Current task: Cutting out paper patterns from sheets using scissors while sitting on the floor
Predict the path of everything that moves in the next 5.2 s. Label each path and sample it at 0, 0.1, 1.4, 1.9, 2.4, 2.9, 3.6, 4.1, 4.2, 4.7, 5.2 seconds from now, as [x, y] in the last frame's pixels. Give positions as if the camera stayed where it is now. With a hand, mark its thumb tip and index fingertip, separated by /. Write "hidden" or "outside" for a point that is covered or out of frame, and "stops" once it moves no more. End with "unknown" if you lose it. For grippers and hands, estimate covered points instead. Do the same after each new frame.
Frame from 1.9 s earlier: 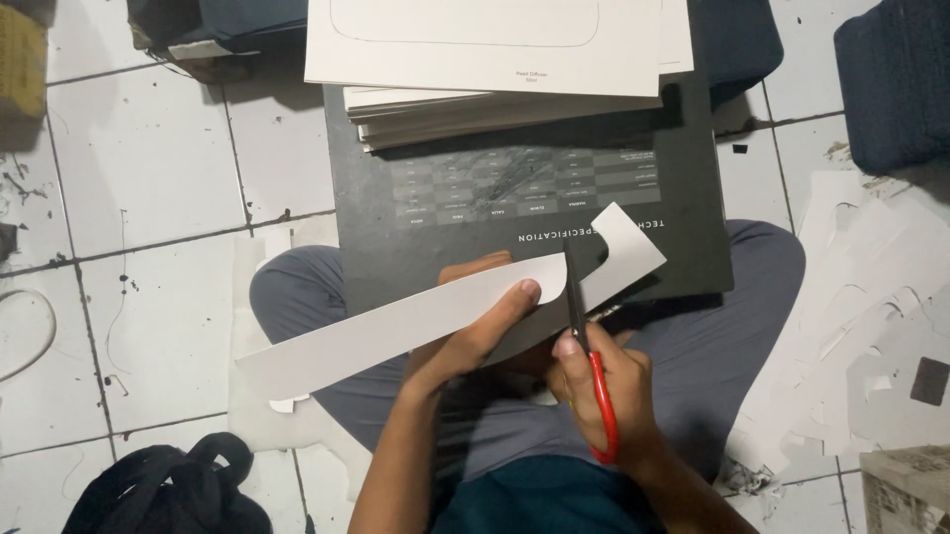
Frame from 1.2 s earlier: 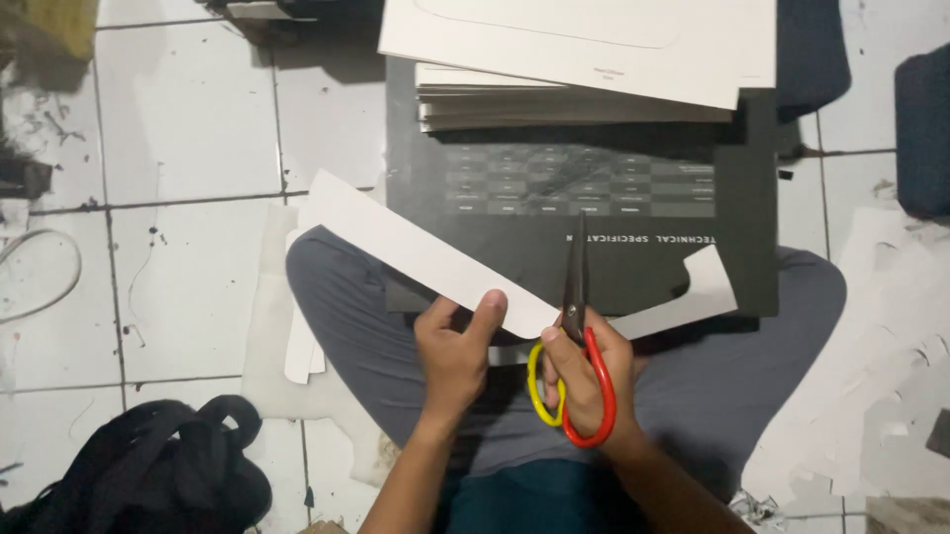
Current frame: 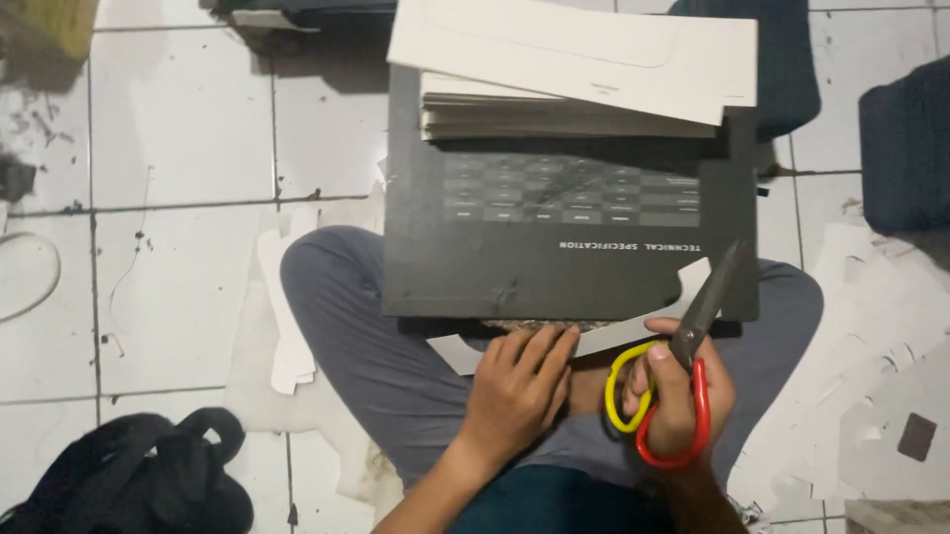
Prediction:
scissors with red and yellow handles: [680, 357] [699, 359] [622, 303] [620, 309] [624, 309] [637, 295] [642, 303] [599, 348] stops
narrow white paper offcut: [597, 340] [609, 335] [557, 392] stops
white sheet with printed curved outline: [558, 52] [558, 52] [555, 74] [552, 83] [554, 67] [439, 384] [481, 251] [429, 274] [434, 278] [443, 272] [432, 287]
left hand: [564, 366]/[568, 325] [573, 350]/[579, 313] [575, 118]/[588, 96] [574, 128]/[590, 121] [572, 116]/[589, 105] [393, 386]/[394, 338] [592, 306]/[583, 315] [544, 278]/[554, 298] [550, 282]/[559, 302] stops
right hand: [656, 351]/[646, 325] [677, 355]/[667, 328] [599, 299]/[586, 284] [600, 308]/[586, 293] [603, 308]/[590, 295] [638, 298]/[599, 277] [604, 303]/[607, 284] [579, 350]/[557, 320] [586, 347]/[555, 325] [582, 345]/[559, 325] [591, 340]/[561, 337]

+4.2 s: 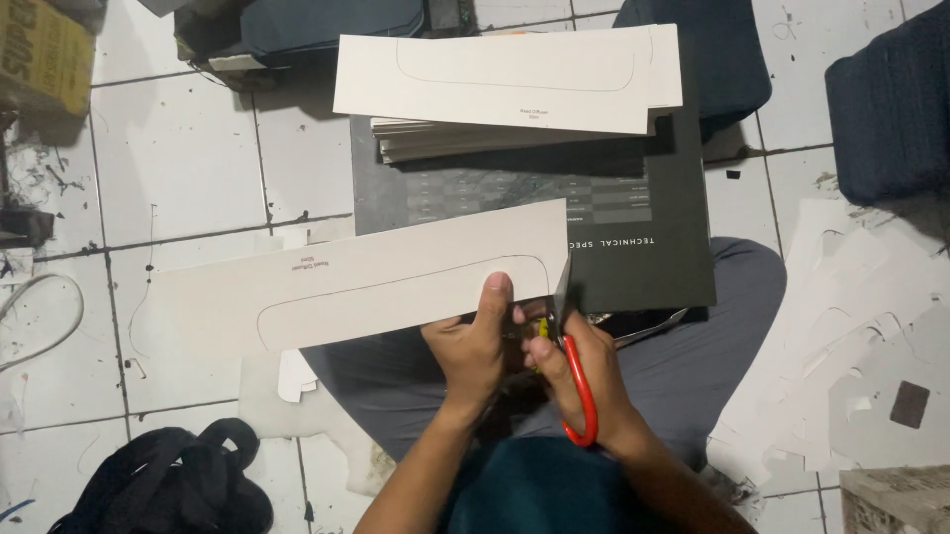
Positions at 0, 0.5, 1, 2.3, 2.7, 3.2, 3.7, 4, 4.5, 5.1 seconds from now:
white sheet with printed curved outline: [368, 285] [380, 278] [372, 293] [359, 283] [351, 262] [431, 220] [402, 171] [399, 175] [393, 170] [388, 180]
left hand: [500, 279]/[512, 298] [502, 278]/[514, 294] [504, 284]/[516, 295] [504, 286]/[513, 300] [499, 284]/[506, 300] [493, 281]/[501, 305] [494, 275]/[494, 300] [495, 274]/[495, 310] stops
right hand: [539, 341]/[517, 320] [537, 339]/[521, 320] [547, 334]/[525, 332] [543, 340]/[527, 341] [542, 340]/[526, 350] [533, 338]/[517, 342] [537, 339]/[528, 361] stops

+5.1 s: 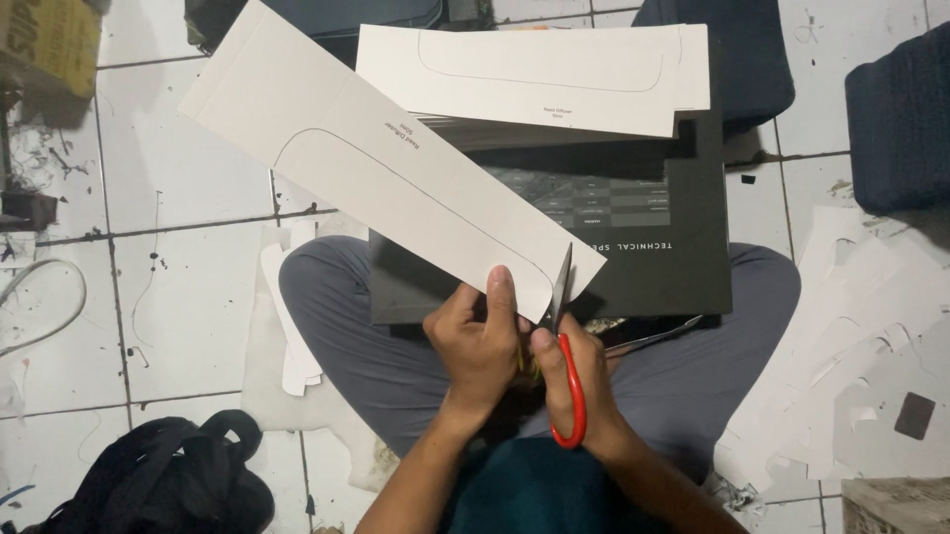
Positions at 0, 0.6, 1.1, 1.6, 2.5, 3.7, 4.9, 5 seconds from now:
scissors with red and yellow handles: [555, 332] [556, 340] [554, 349] [552, 351] [548, 356] [556, 354] [563, 374] [560, 379]
white sheet with printed curved outline: [401, 172] [422, 153] [453, 142] [475, 149] [484, 153] [515, 190] [490, 207] [481, 228]
left hand: [505, 273]/[511, 310] [503, 267]/[499, 301] [503, 269]/[502, 279] [505, 272]/[494, 301] [501, 276]/[485, 312] [516, 286]/[520, 304] [487, 264]/[498, 250] [462, 247]/[472, 274]
right hand: [543, 337]/[533, 353] [541, 338]/[531, 360] [541, 346]/[522, 350] [541, 354]/[522, 356] [539, 358]/[523, 370] [534, 363]/[528, 361] [536, 375]/[541, 377] [538, 387]/[538, 382]

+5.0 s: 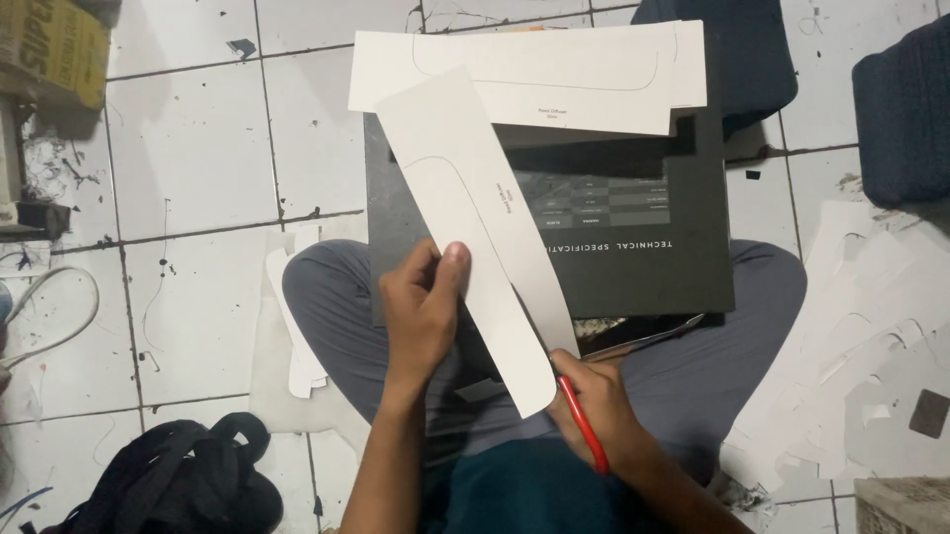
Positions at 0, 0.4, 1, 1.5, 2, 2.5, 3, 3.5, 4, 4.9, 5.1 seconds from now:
scissors with red and yellow handles: [563, 380] [564, 360] [565, 365] [560, 376] [564, 357] [568, 365] [557, 364] [567, 343] stops
white sheet with printed curved outline: [478, 230] [511, 245] [506, 243] [496, 260] [536, 275] [534, 275] [542, 283] [569, 283] [579, 276] [592, 271] [596, 271]
left hand: [460, 250]/[470, 276] [492, 276]/[487, 313] [491, 278]/[486, 313] [466, 259]/[469, 294] [505, 288]/[496, 323] [505, 288]/[498, 322] [500, 273]/[493, 309] [522, 289]/[514, 322] [527, 291]/[510, 327] stops
right hand: [540, 388]/[540, 383] [533, 387]/[532, 365] [529, 379]/[535, 370] [524, 398]/[532, 381] [535, 370]/[537, 367] [531, 372]/[539, 375] [538, 376]/[528, 369] [543, 351]/[541, 351] [558, 341]/[544, 336] [556, 334]/[544, 351] [554, 338]/[543, 355]

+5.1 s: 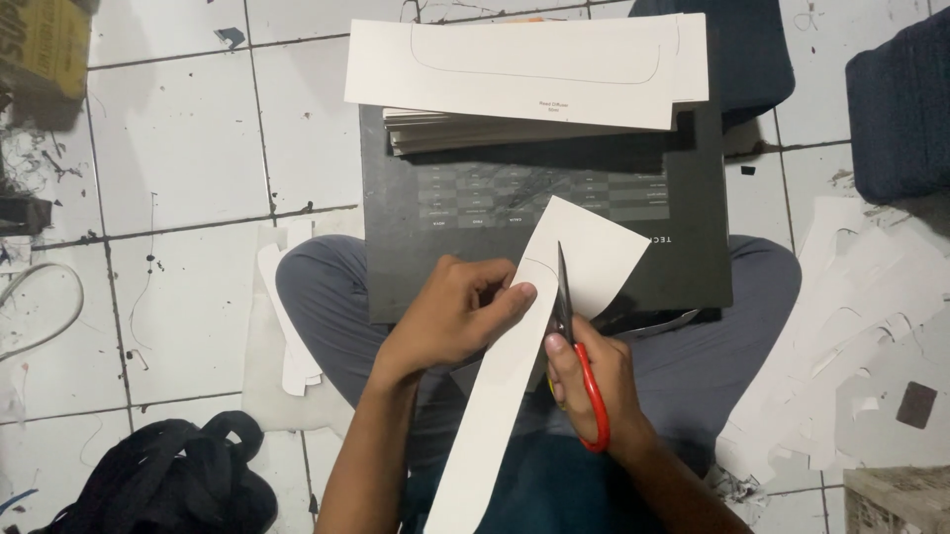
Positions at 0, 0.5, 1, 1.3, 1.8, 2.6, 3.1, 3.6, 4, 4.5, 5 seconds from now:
scissors with red and yellow handles: [570, 341] [603, 328] [592, 333] [603, 323] [574, 337] [576, 341] [576, 347] [577, 353] [582, 358] [594, 365] [599, 365]
white sheet with printed curved outline: [597, 270] [640, 243] [664, 237] [664, 262] [629, 280] [631, 286] [625, 293] [617, 305] [619, 311] [623, 320] [624, 320]
left hand: [533, 292]/[512, 322] [520, 288]/[546, 301] [519, 329]/[537, 303] [512, 339]/[511, 355] [557, 297]/[552, 320] [557, 300]/[548, 324] [546, 299]/[528, 331] [540, 302]/[528, 328] [545, 306]/[533, 329] stops
right hand: [553, 337]/[541, 354] [586, 334]/[565, 333] [580, 325]/[559, 330] [597, 316]/[568, 327] [567, 335]/[541, 339] [559, 334]/[544, 340] [556, 341]/[542, 348] [557, 346]/[543, 356] [564, 353]/[549, 358] [577, 360]/[564, 372] [582, 360]/[572, 373]

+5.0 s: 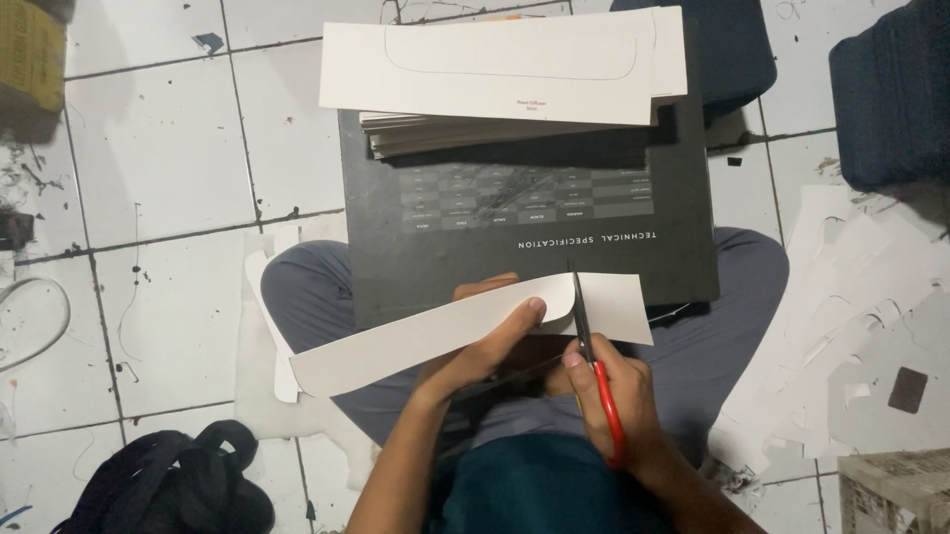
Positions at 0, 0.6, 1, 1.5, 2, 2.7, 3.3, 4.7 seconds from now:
scissors with red and yellow handles: [589, 360] [604, 339] [473, 356] [488, 352] [589, 323] [615, 309] [619, 289] [696, 300]
white sheet with printed curved outline: [613, 314] [550, 324] [550, 324] [550, 324] [534, 323] [537, 367] stops
rounded white paper strip: hidden [428, 323] [338, 285] [271, 340] stops
white sheet with printed curved outline: [487, 71] [487, 71] [487, 71] [487, 71] [487, 71] [487, 71] [482, 77] [475, 212]
left hand: [536, 308]/[527, 329] [525, 324]/[509, 293] [366, 323]/[358, 305] [225, 375]/[194, 367] [521, 346]/[518, 307] [545, 378]/[544, 356] [515, 132]/[534, 141] [510, 234]/[544, 264]
right hand: [572, 356]/[563, 369] [592, 335]/[568, 318] [453, 367]/[454, 369] [470, 364]/[463, 362] [570, 327]/[559, 313] [596, 311]/[585, 298] [602, 293]/[588, 285] [676, 296]/[666, 285]

